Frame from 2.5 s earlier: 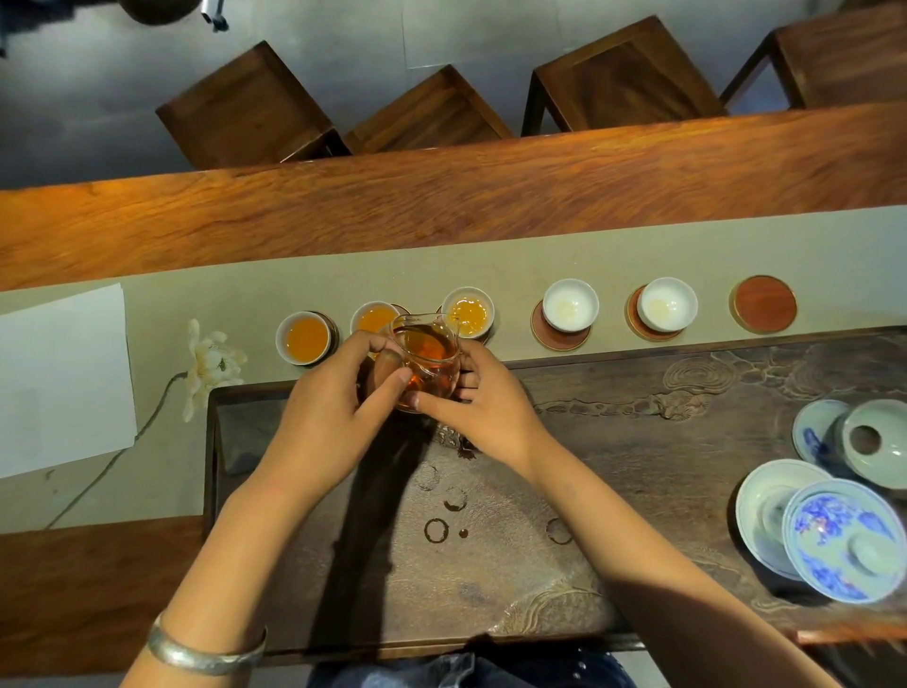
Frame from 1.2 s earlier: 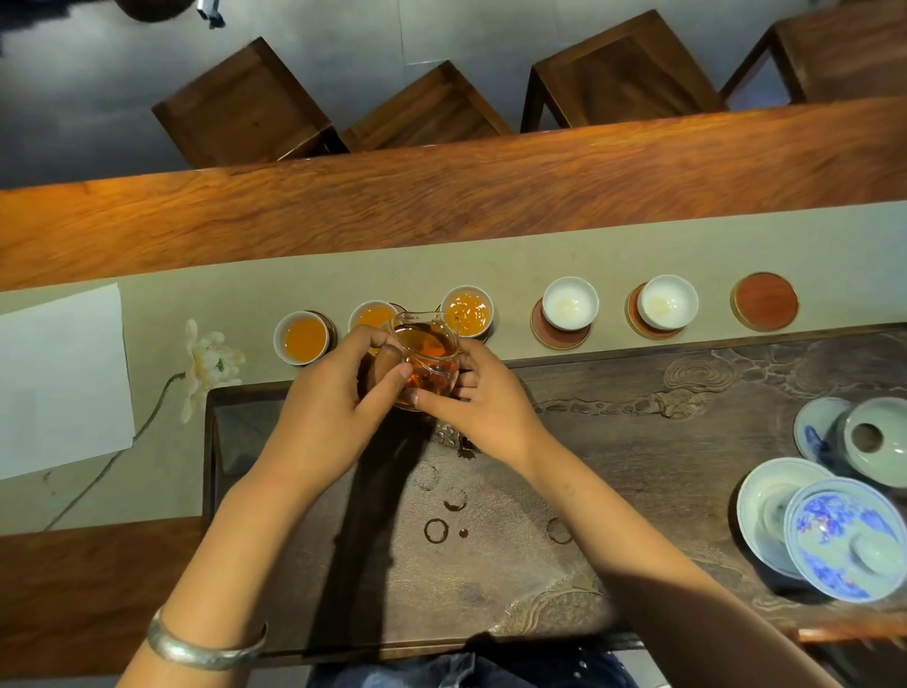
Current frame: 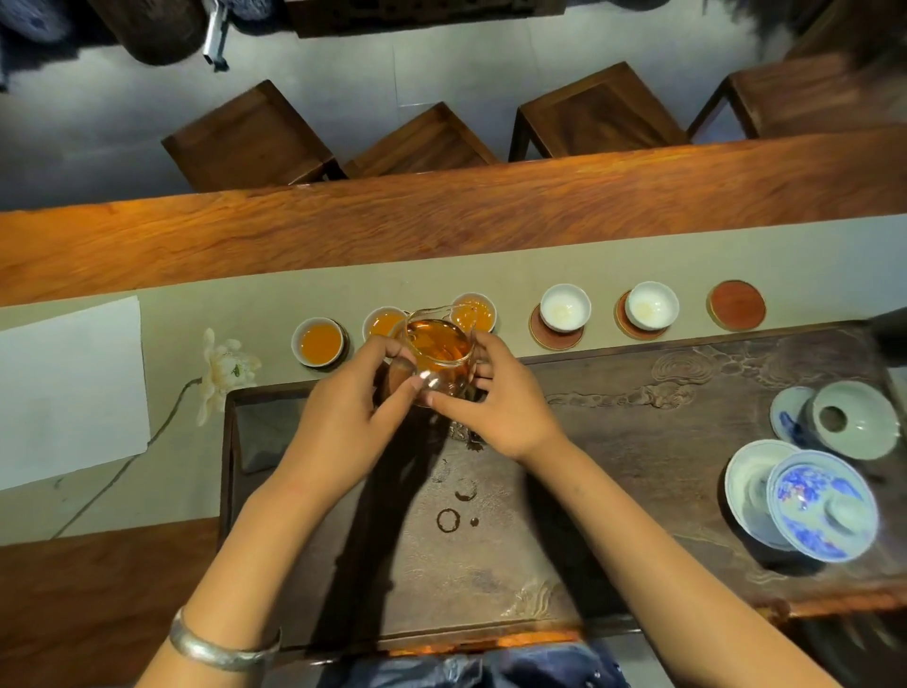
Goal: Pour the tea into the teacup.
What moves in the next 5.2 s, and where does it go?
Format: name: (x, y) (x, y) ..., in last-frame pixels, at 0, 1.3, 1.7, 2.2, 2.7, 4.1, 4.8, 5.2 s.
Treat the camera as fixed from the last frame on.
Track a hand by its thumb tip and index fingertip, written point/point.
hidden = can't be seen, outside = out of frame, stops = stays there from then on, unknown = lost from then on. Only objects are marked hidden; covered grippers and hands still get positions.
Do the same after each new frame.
glass tea pitcher: (435, 355) (576, 375) (582, 351) (561, 333) (561, 338) (567, 336) stops
left hand: (421, 380)/(419, 364) (559, 407)/(559, 389) (570, 377)/(568, 361) (559, 345)/(557, 331) (558, 346)/(557, 335) (561, 340)/(558, 327) stops
right hand: (427, 402)/(455, 337) (551, 420)/(574, 348) (556, 396)/(585, 327) (538, 371)/(553, 320) (538, 375)/(550, 326) (543, 369)/(556, 322) stops

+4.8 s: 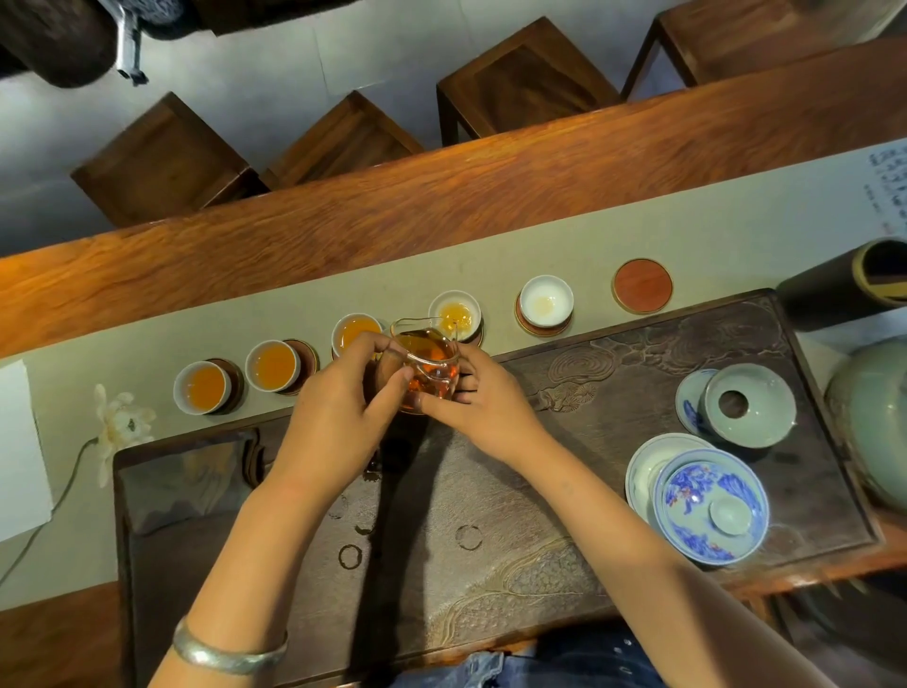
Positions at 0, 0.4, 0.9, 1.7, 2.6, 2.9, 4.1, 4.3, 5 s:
glass tea pitcher: (425, 362) (426, 362) (427, 360) (430, 358) (427, 358) (432, 340) (514, 314) stops
left hand: (410, 371)/(406, 356) (409, 370)/(407, 353) (414, 368)/(409, 350) (419, 362)/(415, 345) (415, 377)/(412, 363) (419, 372)/(418, 355) (503, 318)/(504, 306) stops
right hand: (406, 399)/(420, 346) (407, 399)/(421, 346) (408, 395)/(421, 348) (413, 392)/(422, 349) (409, 400)/(422, 347) (415, 389)/(434, 319) (485, 350)/(519, 306) stops

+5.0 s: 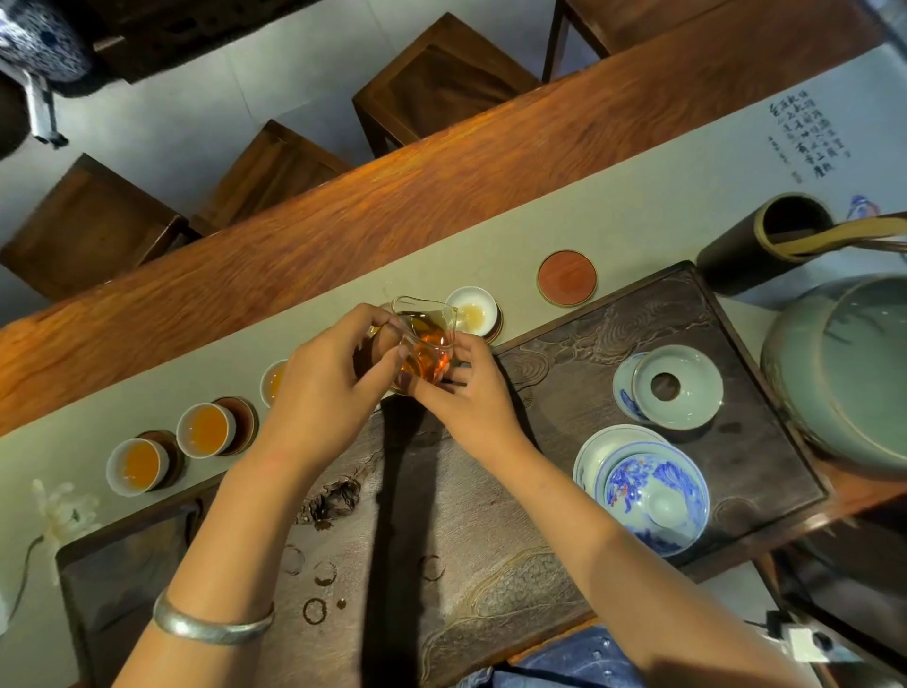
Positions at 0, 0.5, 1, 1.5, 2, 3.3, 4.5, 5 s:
glass tea pitcher: (422, 340) (424, 341) (423, 338) (424, 340) (425, 341) (426, 344) (424, 347) (326, 435)
left hand: (402, 348)/(404, 333) (404, 347)/(405, 331) (404, 344)/(403, 329) (407, 344)/(407, 330) (408, 343)/(408, 328) (412, 334)/(412, 319) (397, 371)/(393, 355) (299, 503)/(284, 487)
right hand: (399, 379)/(438, 331) (399, 379)/(437, 331) (397, 378)/(436, 332) (397, 377)/(438, 331) (400, 376)/(436, 331) (403, 375)/(436, 334) (396, 388)/(455, 322) (324, 488)/(367, 377)

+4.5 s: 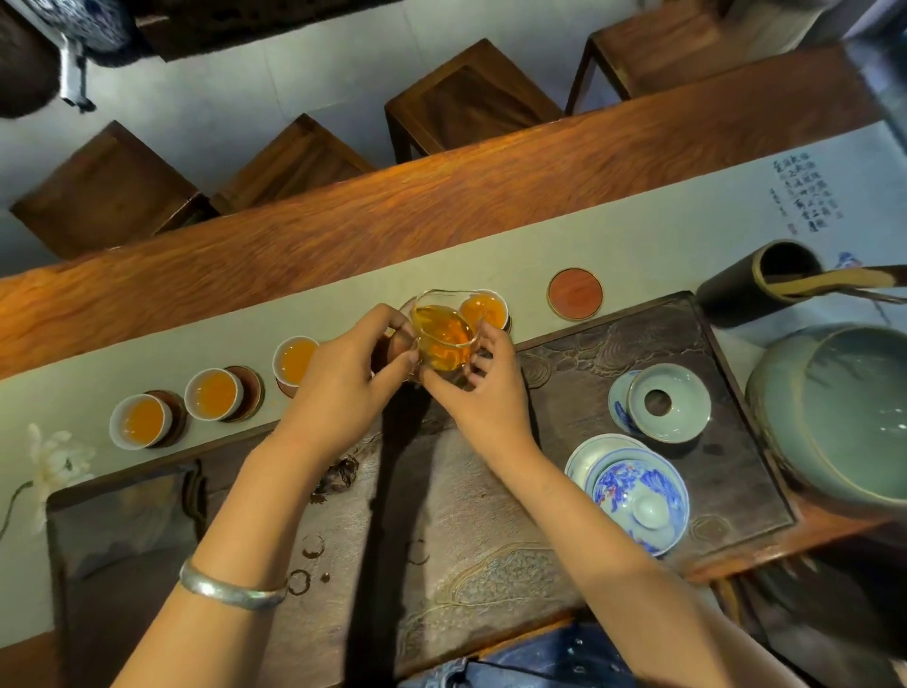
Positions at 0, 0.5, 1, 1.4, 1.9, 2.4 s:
glass tea pitcher: (444, 335) (345, 403) (105, 628) (66, 687) (83, 669) (96, 656)
left hand: (418, 353)/(416, 337) (314, 462)/(303, 444) outside outside outside outside
right hand: (414, 369)/(470, 318) (334, 455)/(386, 357) (133, 672)/(129, 556) outside/(92, 613) outside/(105, 604) outside/(114, 588)

